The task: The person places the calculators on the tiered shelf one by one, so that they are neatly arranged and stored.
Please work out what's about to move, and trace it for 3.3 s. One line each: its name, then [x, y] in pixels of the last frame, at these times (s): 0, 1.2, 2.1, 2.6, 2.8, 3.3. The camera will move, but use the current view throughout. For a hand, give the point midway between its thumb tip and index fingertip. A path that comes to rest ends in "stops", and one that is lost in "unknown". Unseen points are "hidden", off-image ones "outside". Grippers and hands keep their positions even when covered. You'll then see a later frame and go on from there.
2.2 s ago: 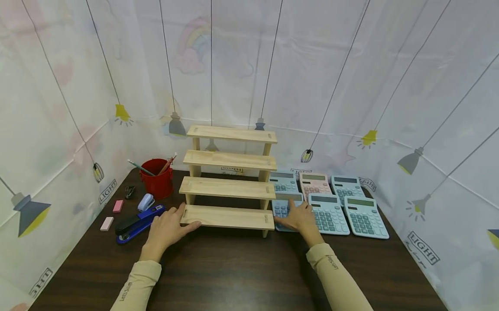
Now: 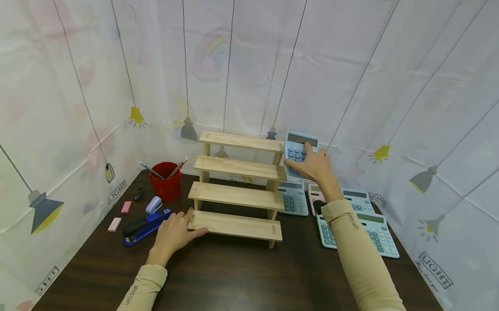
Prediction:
light blue calculator with blue keys: [300, 154] [274, 143] [250, 139] [237, 137] [230, 135] [227, 135]
right hand: [303, 150] [279, 142] [256, 140] [243, 138] [237, 137] [237, 134]

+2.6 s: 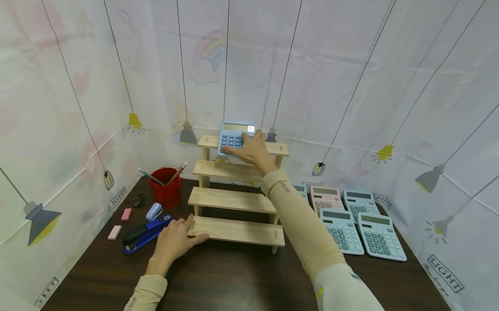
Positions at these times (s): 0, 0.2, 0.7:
light blue calculator with blue keys: [236, 140] [229, 139] [226, 138]

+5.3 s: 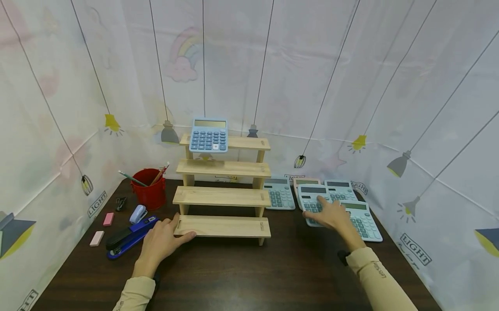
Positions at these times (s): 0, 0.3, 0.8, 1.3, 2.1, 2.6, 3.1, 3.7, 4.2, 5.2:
pale teal calculator: [315, 205] [314, 193] [303, 172] [287, 154] [277, 141] [265, 140] [258, 139] [252, 139] [246, 138] [246, 138]
right hand: [318, 202] [316, 191] [305, 171] [291, 154] [281, 142] [270, 141] [263, 143] [260, 144] [254, 144] [267, 149]

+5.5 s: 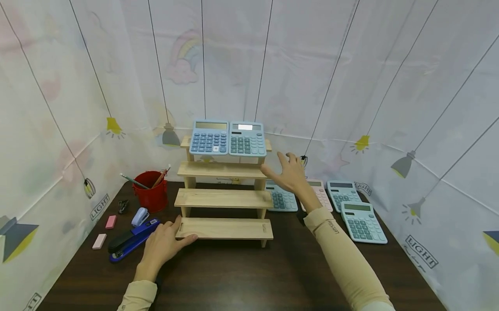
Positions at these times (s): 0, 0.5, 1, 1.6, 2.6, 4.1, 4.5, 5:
pale teal calculator: [363, 222] [363, 222] [363, 222] [363, 222] [360, 221] [355, 227] [347, 228] [327, 216]
right hand: [278, 160] [299, 180] [326, 195] [356, 211] [363, 218] [359, 231] [351, 232] [333, 221]

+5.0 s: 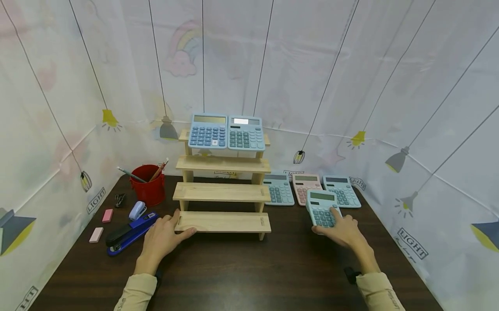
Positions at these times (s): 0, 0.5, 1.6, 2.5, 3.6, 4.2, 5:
pale teal calculator: [324, 210] [302, 188] [284, 172] [262, 170] [248, 166] [241, 166] [219, 162]
right hand: [330, 215] [308, 195] [290, 178] [271, 175] [255, 171] [249, 172] [236, 172]

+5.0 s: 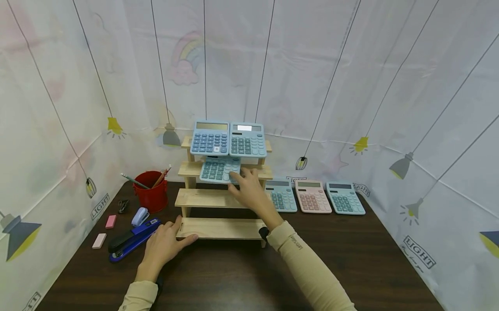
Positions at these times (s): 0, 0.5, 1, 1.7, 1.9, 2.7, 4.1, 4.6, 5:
pale teal calculator: [221, 168] [208, 167] stops
right hand: [237, 177] [228, 176] [228, 176] [259, 184] [274, 184] [287, 192] [280, 199] [280, 203] [283, 203]

